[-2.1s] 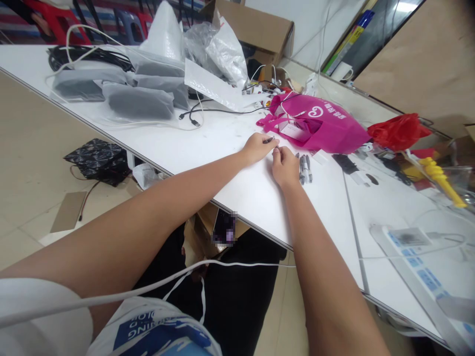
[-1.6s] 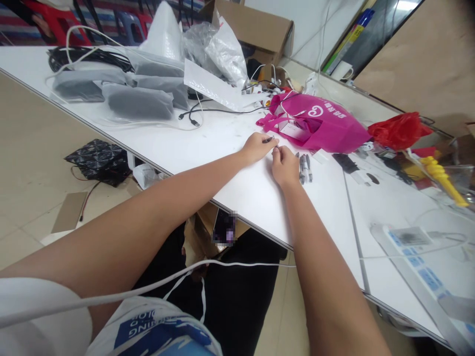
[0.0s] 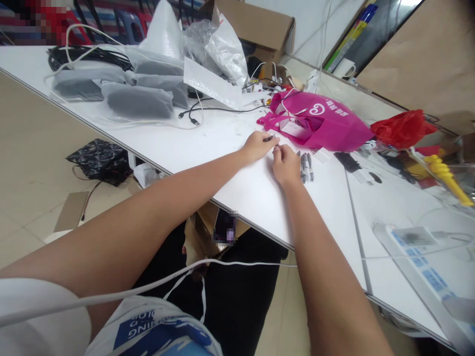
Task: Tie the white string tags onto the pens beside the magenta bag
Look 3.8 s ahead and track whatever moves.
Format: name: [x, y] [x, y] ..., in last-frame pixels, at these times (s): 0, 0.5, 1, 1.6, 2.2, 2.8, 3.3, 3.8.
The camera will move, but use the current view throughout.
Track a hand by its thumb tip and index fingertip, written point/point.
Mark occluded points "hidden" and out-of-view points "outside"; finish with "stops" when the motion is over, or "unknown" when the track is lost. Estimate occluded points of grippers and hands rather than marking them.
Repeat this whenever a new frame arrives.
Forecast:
grey pen: [278, 146] [278, 146] [278, 146] [278, 145] [287, 143] [323, 138] [288, 142] [285, 147]
dark grey pen cap: [268, 138] [267, 139] [268, 139] [267, 138] [273, 148] [277, 157] stops
left hand: [279, 138]/[264, 147] [278, 138]/[266, 148] [278, 138]/[267, 148] [275, 140]/[271, 148] [271, 124]/[271, 133] [279, 132]/[281, 134] [282, 134]/[283, 142] [290, 135]/[284, 146]
right hand: [276, 147]/[274, 154] [275, 148]/[275, 155] [275, 148]/[274, 155] [275, 146]/[273, 154] [285, 143]/[281, 151] [321, 135]/[305, 145] [285, 138]/[278, 150] [279, 143]/[275, 144]

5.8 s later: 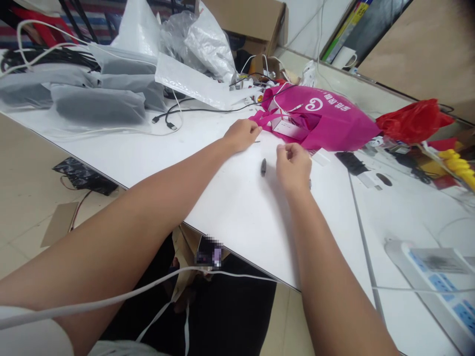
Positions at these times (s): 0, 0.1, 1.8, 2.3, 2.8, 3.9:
dark grey pen cap: [263, 167] [263, 167] [277, 151] hidden hidden hidden
left hand: [261, 131]/[257, 140] [260, 132]/[257, 139] [280, 111]/[271, 131] [285, 125]/[278, 135] [281, 113]/[270, 137] [242, 136]/[243, 134]

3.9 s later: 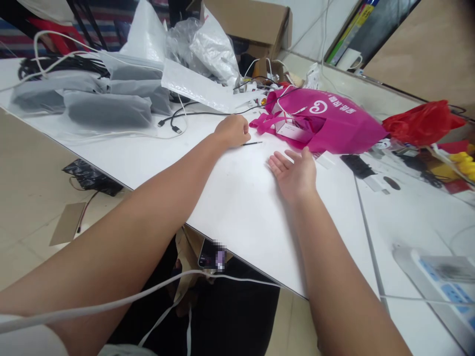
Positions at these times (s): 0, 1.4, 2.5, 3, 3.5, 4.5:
grey pen: hidden hidden hidden [302, 174] [298, 165] [286, 170]
left hand: [245, 139]/[246, 137] [253, 138]/[254, 141] [257, 120]/[254, 128] [256, 144]/[258, 139] [257, 143]/[255, 139] [261, 143]/[260, 135]
right hand: [308, 145]/[288, 149] [299, 146]/[286, 152] [306, 143]/[294, 151] [315, 156]/[309, 158] [289, 171]/[293, 175] [289, 168]/[286, 168]

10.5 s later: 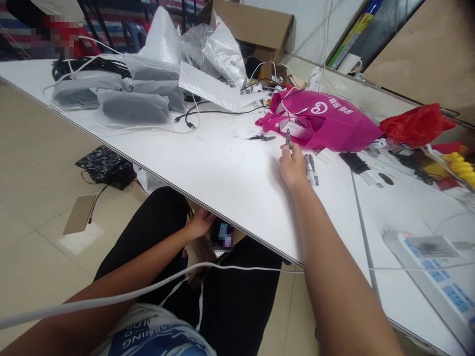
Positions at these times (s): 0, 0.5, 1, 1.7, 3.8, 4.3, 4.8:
dark grey pen cap: hidden [294, 129] [303, 127] [289, 131] [288, 125] [278, 123] [280, 129]
left hand: [222, 213]/[223, 212] [209, 219]/[208, 224] [262, 122]/[269, 144] [301, 133]/[289, 137] [300, 128]/[288, 137] [280, 113]/[278, 116] [298, 128]/[287, 133]

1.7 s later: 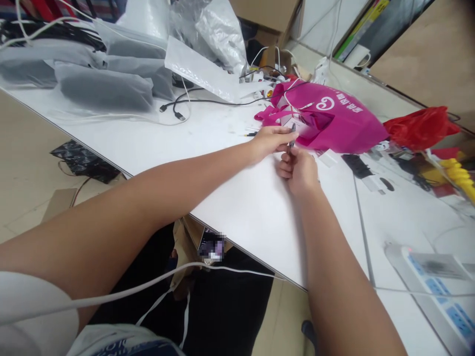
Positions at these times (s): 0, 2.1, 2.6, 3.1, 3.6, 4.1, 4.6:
dark grey pen cap: [293, 130] [293, 123] [281, 119] [283, 126] [280, 126] [270, 132] hidden
left hand: [306, 133]/[293, 136] [306, 127]/[292, 136] [284, 107]/[282, 111] [304, 126]/[291, 132] [296, 120]/[290, 131] [274, 136]/[270, 139] [272, 129]/[276, 135]

